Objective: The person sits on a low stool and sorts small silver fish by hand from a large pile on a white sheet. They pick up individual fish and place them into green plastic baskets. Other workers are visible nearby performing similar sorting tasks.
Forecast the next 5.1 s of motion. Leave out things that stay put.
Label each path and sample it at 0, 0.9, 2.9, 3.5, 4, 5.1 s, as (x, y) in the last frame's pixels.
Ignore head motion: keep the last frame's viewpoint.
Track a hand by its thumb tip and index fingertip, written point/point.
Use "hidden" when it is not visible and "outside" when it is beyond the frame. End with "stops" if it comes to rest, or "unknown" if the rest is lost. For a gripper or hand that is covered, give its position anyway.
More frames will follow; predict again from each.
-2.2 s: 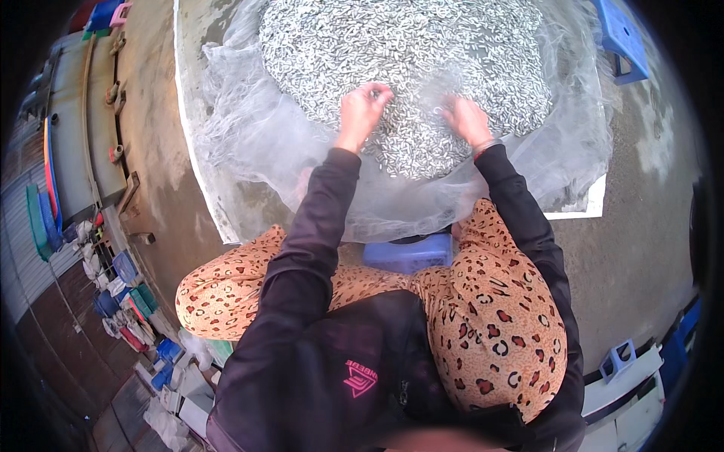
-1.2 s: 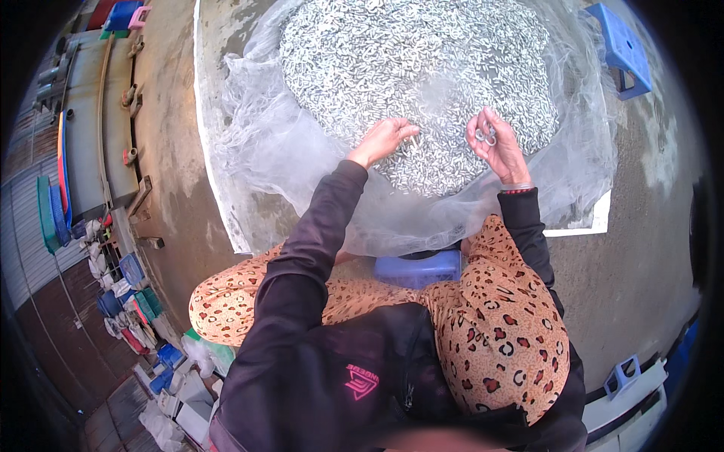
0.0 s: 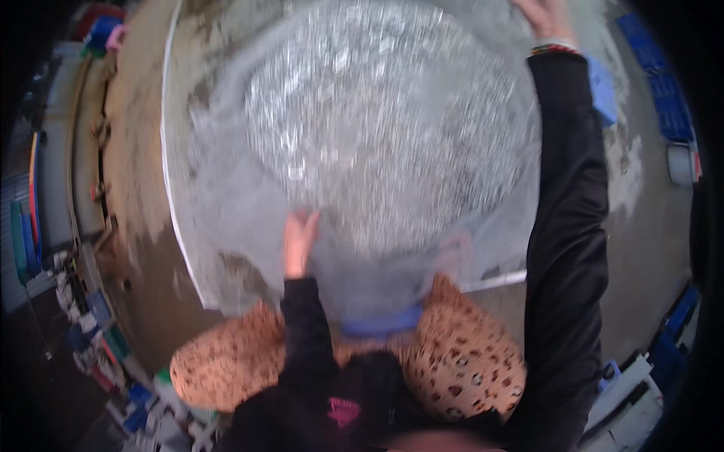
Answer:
left hand: (317, 212)/(303, 212) (398, 216)/(388, 193) (396, 198)/(391, 187) (403, 194)/(400, 192) (393, 193)/(380, 206) (407, 204)/(410, 195)
right hand: outside (412, 208)/(407, 198) (429, 203)/(427, 203) (455, 193)/(448, 193) (460, 199)/(451, 185) (434, 196)/(425, 194)

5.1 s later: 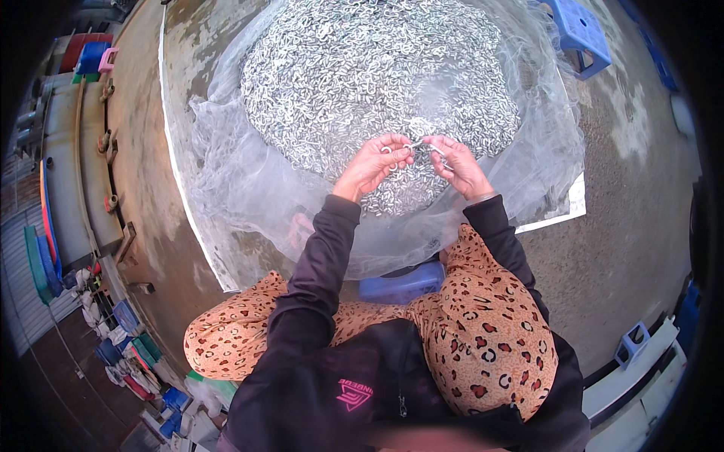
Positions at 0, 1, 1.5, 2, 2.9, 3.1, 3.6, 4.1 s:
bunch of small silver metal hooks: (437, 155) (423, 158) (421, 133) (421, 156) (443, 154) (457, 158) (477, 154) (460, 140)
left hand: (407, 151)/(409, 143) (408, 163)/(408, 160) (409, 137)/(410, 129) (405, 147)/(410, 134) (394, 146)/(390, 131) (374, 148)/(384, 143) (413, 161)/(401, 162) (385, 141)/(386, 142)
right hand: (435, 143)/(426, 143) (428, 158)/(422, 159) (432, 135)/(423, 128) (424, 154)/(416, 157) (440, 145)/(437, 150) (460, 138)/(452, 139) (475, 145)/(477, 144) (453, 125)/(451, 130)

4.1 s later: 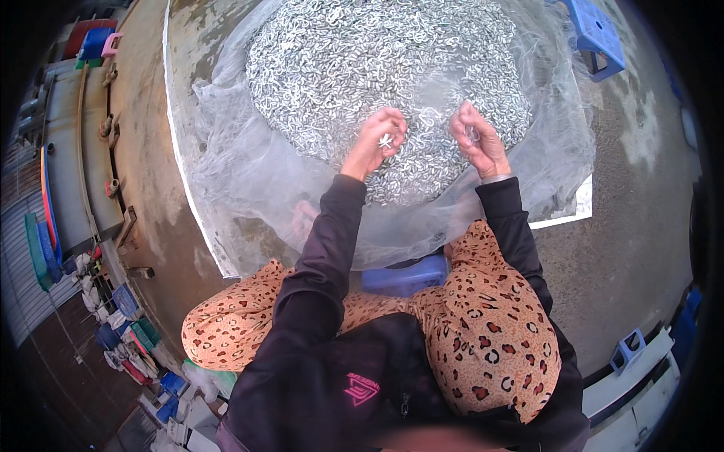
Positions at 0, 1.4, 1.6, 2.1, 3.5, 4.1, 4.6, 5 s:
bunch of small silver metal hooks: (472, 133) (478, 139) (495, 144) (482, 143) hidden hidden hidden hidden
left hand: (394, 130)/(394, 131) (441, 124)/(439, 112) (427, 152)/(426, 143) (411, 122)/(406, 116) (399, 137)/(398, 135) (409, 138)/(410, 146) (417, 147)/(412, 143) (417, 147)/(412, 151)
right hand: (465, 117)/(462, 123) (476, 123)/(467, 118) (507, 121)/(495, 121) (487, 121)/(476, 121) (430, 129)/(436, 125) (452, 125)/(455, 137) (449, 141)/(443, 134) (449, 141)/(445, 133)

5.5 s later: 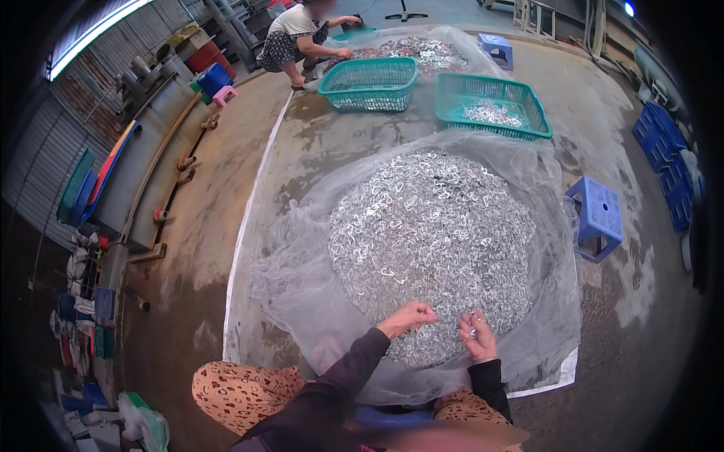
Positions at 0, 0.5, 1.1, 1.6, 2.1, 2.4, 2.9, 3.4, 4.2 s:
bunch of small silver metal hooks: (473, 331) (474, 324) (489, 330) (457, 323) (481, 329) (485, 330) (455, 330) (470, 334) (484, 327)
left hand: (438, 317)/(433, 320) (438, 317)/(434, 317) (428, 332)/(418, 326) (420, 318)/(415, 320) (425, 331)/(424, 324) (424, 328)/(418, 326) (451, 315)/(448, 314) (467, 328)/(472, 316) (426, 318)/(428, 312)
right hand: (471, 318)/(474, 315) (475, 316)/(479, 316) (491, 311)/(486, 315) (451, 319)/(454, 318) (488, 314)/(482, 315) (493, 312)/(487, 317) (470, 314)/(454, 311) (482, 313)/(473, 310) (501, 312)/(489, 310)

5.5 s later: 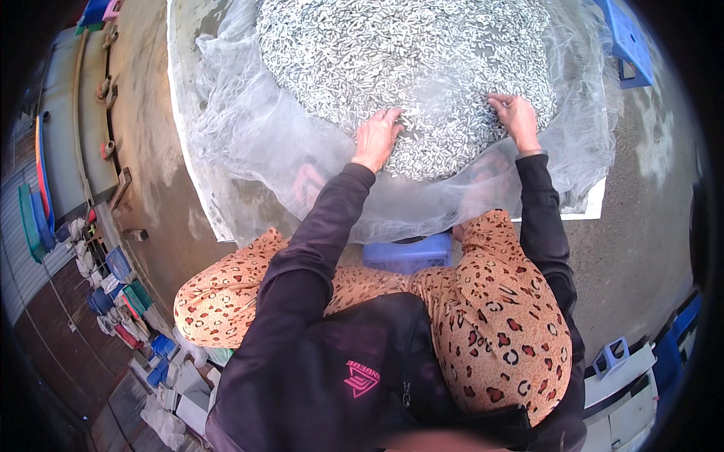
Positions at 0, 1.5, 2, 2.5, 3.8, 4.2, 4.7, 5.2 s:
left hand: (402, 127)/(399, 112) (472, 127)/(481, 106) (387, 133)/(373, 130) (432, 136)/(432, 123) (393, 117)/(395, 103) (412, 125)/(408, 119) (371, 120)/(372, 111) (411, 107)/(399, 105)
right hand: (487, 101)/(487, 96) (482, 103)/(462, 95) unknown

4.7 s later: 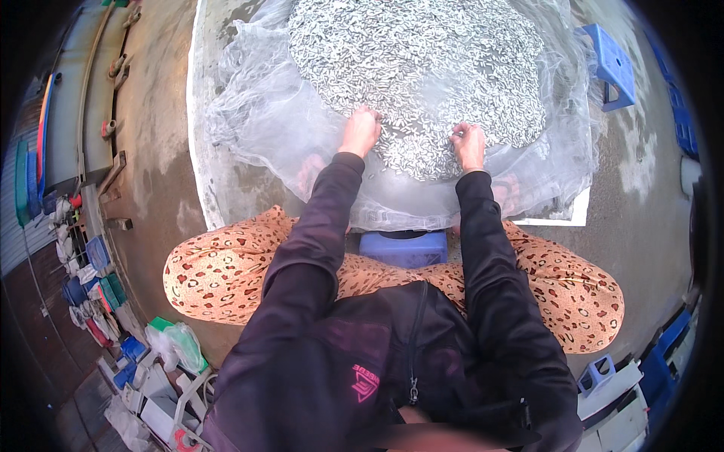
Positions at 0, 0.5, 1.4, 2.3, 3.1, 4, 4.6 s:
bunch of small silver metal hooks: (458, 134) (461, 119) (464, 109) hidden hidden hidden hidden
translucent white mesh net: (407, 104) (407, 104) (381, 102) (392, 99) stops
left hand: (379, 123)/(381, 115) (420, 111)/(409, 109) (252, 143)/(253, 142) (430, 136)/(423, 115) (409, 113)/(412, 103) (395, 121)/(389, 107) (414, 90)/(417, 87)
right hand: (454, 135)/(457, 129) (466, 107)/(458, 103) (468, 90)/(467, 96) (425, 134)/(431, 120) (432, 121)/(432, 131) (420, 122)/(425, 120) (434, 104)/(432, 104)

